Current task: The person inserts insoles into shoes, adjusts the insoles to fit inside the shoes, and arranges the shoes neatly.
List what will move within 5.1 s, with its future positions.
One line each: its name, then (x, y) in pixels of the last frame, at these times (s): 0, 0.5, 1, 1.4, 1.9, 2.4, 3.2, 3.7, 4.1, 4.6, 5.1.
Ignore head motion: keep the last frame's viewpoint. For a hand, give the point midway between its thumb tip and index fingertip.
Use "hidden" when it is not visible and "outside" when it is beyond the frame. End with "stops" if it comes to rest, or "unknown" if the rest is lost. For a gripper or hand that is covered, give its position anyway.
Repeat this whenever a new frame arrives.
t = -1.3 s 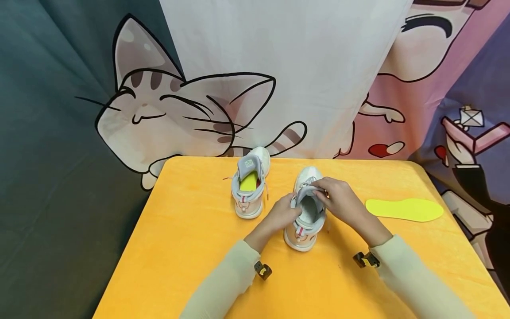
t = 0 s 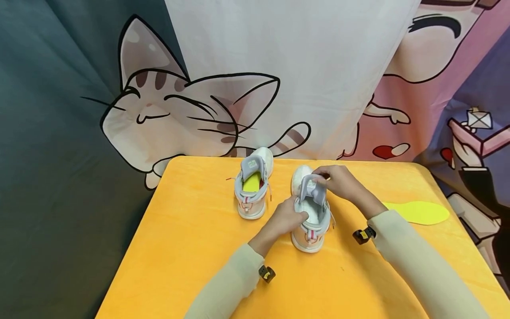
left hand: (305, 206) (305, 205) (309, 207) (309, 211) (309, 206) (302, 198) (300, 197) (300, 197) (301, 198) (305, 199) (301, 196)
right hand: (312, 179) (313, 191) (320, 190) (318, 179) (318, 184) (326, 198) (326, 212) (323, 210) (323, 208) (326, 207) (348, 202)

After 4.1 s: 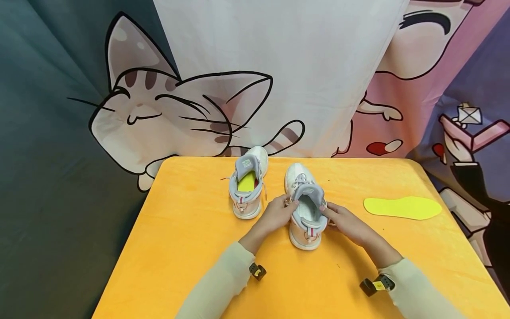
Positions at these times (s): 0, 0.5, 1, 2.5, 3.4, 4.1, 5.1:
yellow insole: (402, 207) (402, 207) (402, 207) (402, 207) (404, 207) (400, 199) (350, 186)
left hand: (296, 197) (300, 198) (295, 195) (288, 218) (287, 222) (285, 216) (295, 191)
right hand: (318, 206) (321, 205) (343, 200) (409, 216) (414, 216) (417, 203) (370, 189)

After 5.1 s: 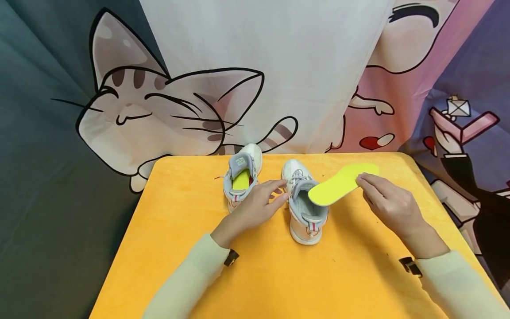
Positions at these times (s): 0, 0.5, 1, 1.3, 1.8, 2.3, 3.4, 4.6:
yellow insole: (343, 183) (313, 190) (301, 192) (298, 192) (297, 192) (301, 195) (299, 211) (313, 203)
left hand: (289, 189) (299, 194) (291, 195) (288, 193) (287, 195) (291, 201) (289, 175) (285, 176)
right hand: (363, 184) (329, 188) (316, 191) (322, 180) (328, 174) (322, 178) (309, 185) (299, 192)

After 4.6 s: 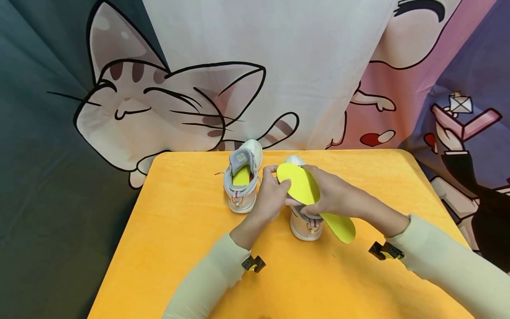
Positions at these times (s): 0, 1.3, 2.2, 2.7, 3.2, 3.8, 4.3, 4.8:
white sneaker: (306, 211) (306, 211) (309, 201) (311, 202) (316, 203) (321, 212) stops
yellow insole: (315, 199) (336, 180) (346, 179) (349, 185) (358, 184) (369, 193) (346, 200) (328, 202)
left hand: (287, 173) (279, 171) (301, 181) (315, 182) (309, 181) (310, 187) (305, 190) (305, 189)
right hand: (301, 189) (330, 181) (343, 180) (348, 187) (357, 186) (365, 195) (347, 201) (339, 200)

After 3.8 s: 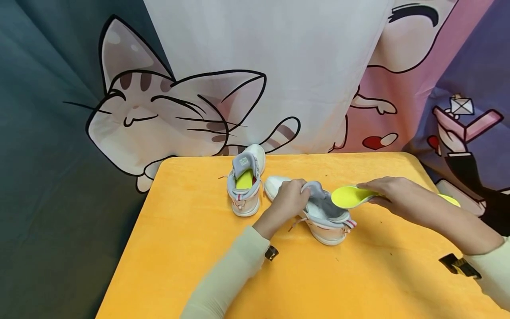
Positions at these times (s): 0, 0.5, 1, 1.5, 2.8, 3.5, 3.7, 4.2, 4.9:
yellow insole: (369, 195) (345, 202) (328, 204) (342, 204) (338, 207) (330, 205) (330, 205) (326, 206) (321, 206)
right hand: (365, 197) (347, 203) (339, 202) (321, 202) (341, 215) (348, 218) (348, 217) (341, 215) (331, 211)

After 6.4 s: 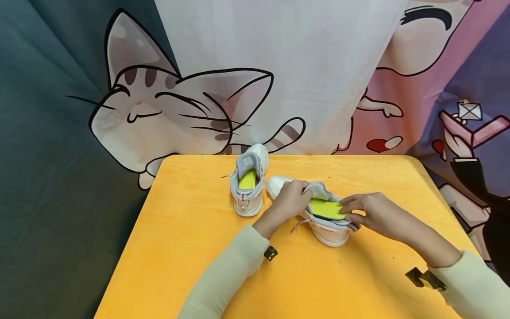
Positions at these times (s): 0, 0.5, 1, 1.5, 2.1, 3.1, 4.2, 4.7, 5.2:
yellow insole: (327, 209) (322, 210) (324, 210) (321, 209) (324, 210) (316, 208) (313, 204) (316, 208) (320, 211)
left hand: (310, 194) (310, 195) (310, 194) (312, 194) (312, 194) (311, 195) (308, 195) (306, 185) (292, 187)
right hand: (343, 218) (334, 217) (339, 216) (333, 216) (340, 211) (324, 228) (317, 228) (324, 223) (327, 218)

